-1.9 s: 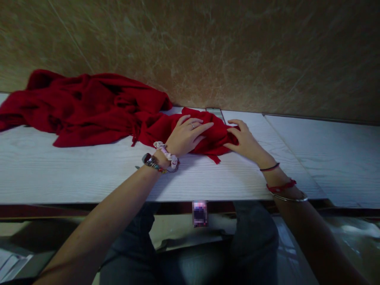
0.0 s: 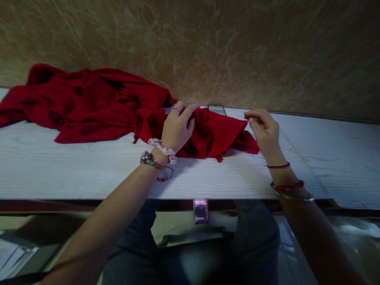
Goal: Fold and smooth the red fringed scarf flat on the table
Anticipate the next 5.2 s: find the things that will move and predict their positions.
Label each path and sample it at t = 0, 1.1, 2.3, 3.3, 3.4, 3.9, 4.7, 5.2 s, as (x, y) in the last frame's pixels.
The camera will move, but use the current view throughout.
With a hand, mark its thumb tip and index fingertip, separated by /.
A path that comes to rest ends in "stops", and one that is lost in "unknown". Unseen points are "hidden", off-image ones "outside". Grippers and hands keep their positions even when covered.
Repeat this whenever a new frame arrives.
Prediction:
red fringed scarf: (208, 133) (207, 130) (206, 133) (206, 133) (206, 133) (209, 133) (215, 135) (207, 125)
left hand: (193, 118)/(200, 106) (200, 119)/(194, 97) (192, 110)/(188, 97) (194, 122)/(199, 112) (192, 118)/(196, 110) (190, 116)/(199, 111) (206, 130)/(213, 121) (182, 108)/(186, 102)
right hand: (250, 119)/(243, 117) (243, 124)/(237, 119) (248, 118)/(246, 120) (225, 134)/(221, 131) (229, 130)/(226, 131) (251, 122)/(240, 118) (236, 123)/(235, 126) (242, 119)/(241, 123)

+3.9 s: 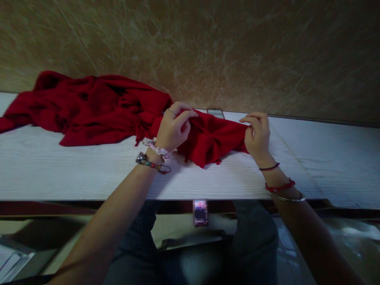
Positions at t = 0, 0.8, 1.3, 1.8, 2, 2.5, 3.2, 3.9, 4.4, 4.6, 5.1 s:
red fringed scarf: (208, 136) (214, 138) (206, 129) (210, 133) (213, 136) (210, 132) (210, 127) (212, 130) (212, 133) (211, 137) (210, 130)
left hand: (189, 120)/(198, 116) (205, 133)/(211, 125) (182, 113)/(185, 107) (197, 131)/(210, 125) (206, 140)/(213, 124) (191, 119)/(199, 110) (186, 113)/(189, 105) (199, 131)/(207, 119) (192, 132)/(204, 131) (202, 145)/(205, 132) (184, 112)/(186, 105)
right hand: (247, 126)/(237, 122) (234, 127)/(232, 129) (239, 123)/(238, 127) (219, 144)/(216, 136) (230, 133)/(227, 134) (230, 132)/(231, 123) (250, 120)/(248, 121) (233, 136)/(228, 135) (228, 148)/(223, 132) (224, 166)/(214, 148) (260, 116)/(254, 120)

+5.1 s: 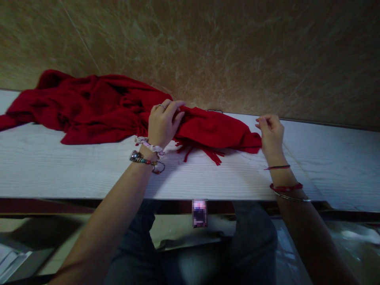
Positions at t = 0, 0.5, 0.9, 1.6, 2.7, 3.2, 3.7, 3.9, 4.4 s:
red fringed scarf: (211, 131) (211, 130) (215, 129) (207, 132) (211, 137) (210, 133) (215, 136) stops
left hand: (185, 113)/(188, 106) (198, 124)/(203, 116) (202, 124)/(204, 122) (177, 126)/(186, 112) (187, 127)/(198, 121) (167, 104)/(172, 106) (200, 139)/(207, 131) (196, 131)/(202, 124) (193, 123)/(200, 125)
right hand: (260, 117)/(255, 122) (226, 133)/(224, 133) (250, 119)/(247, 120) (232, 119)/(227, 112) (231, 134)/(220, 123) (243, 124)/(233, 120) (228, 144)/(221, 132) (233, 131)/(227, 131) (227, 146)/(223, 139)

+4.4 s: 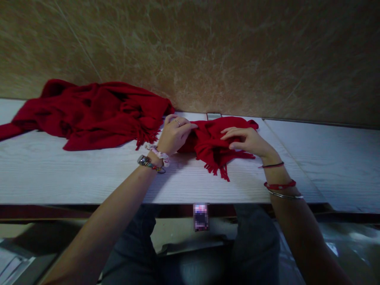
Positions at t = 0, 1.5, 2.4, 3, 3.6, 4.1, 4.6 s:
red fringed scarf: (214, 140) (210, 134) (206, 137) (209, 159) (206, 147) (206, 153) (210, 150)
left hand: (191, 127)/(198, 129) (173, 118)/(179, 117) (174, 117)/(172, 112) (194, 145)/(201, 129) (171, 119)/(181, 113) (187, 130)/(194, 129) (195, 137)/(199, 131)
right hand: (226, 148)/(221, 142) (237, 121)/(235, 122) (241, 122)/(238, 115) (215, 158)/(206, 143) (235, 123)/(232, 126) (211, 150)/(209, 151) (223, 134)/(221, 135)

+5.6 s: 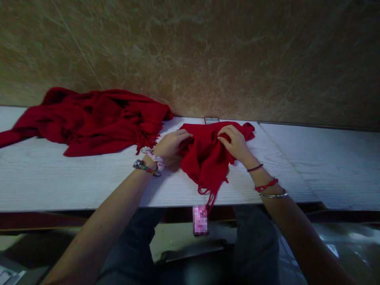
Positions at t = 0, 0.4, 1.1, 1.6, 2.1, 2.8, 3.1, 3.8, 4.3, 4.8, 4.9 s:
left hand: (191, 143)/(194, 142) (190, 143)/(196, 141) (191, 142)/(198, 140) (192, 142)/(197, 141) (192, 142)/(198, 140) (191, 142)/(197, 140) (191, 142)/(197, 140) (178, 127)/(182, 120) (179, 135)/(190, 126) (190, 144)/(200, 139) (183, 137)/(194, 130)
right hand: (218, 137)/(217, 137) (218, 138)/(218, 138) (218, 138)/(218, 138) (217, 137)/(218, 138) (217, 138)/(218, 139) (217, 138)/(217, 139) (217, 138)/(217, 138) (215, 146)/(214, 139) (229, 132)/(225, 131) (224, 137)/(217, 136) (211, 150)/(205, 146)

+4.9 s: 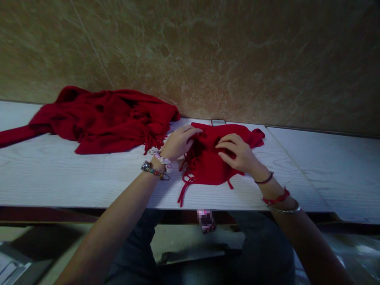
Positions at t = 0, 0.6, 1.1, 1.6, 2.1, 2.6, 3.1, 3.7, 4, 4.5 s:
red fringed scarf: (215, 153) (223, 144) (220, 141) (226, 144) (223, 146) (226, 154) (220, 153) (195, 150) (206, 143) hidden
left hand: (192, 139)/(202, 132) (191, 134)/(203, 127) (196, 137)/(201, 132) (198, 136)/(202, 128) (199, 139)/(203, 129) (199, 141)/(201, 127) (189, 139)/(193, 133) (173, 121)/(176, 109) (174, 115)/(181, 113) unknown
right hand: (220, 153)/(214, 149) (250, 135)/(246, 131) (219, 158)/(212, 149) (264, 129)/(264, 124) (234, 136)/(228, 127) (235, 143)/(229, 143) (222, 141)/(222, 139) (229, 142)/(224, 141) (274, 95)/(269, 97) (231, 140)/(227, 126)

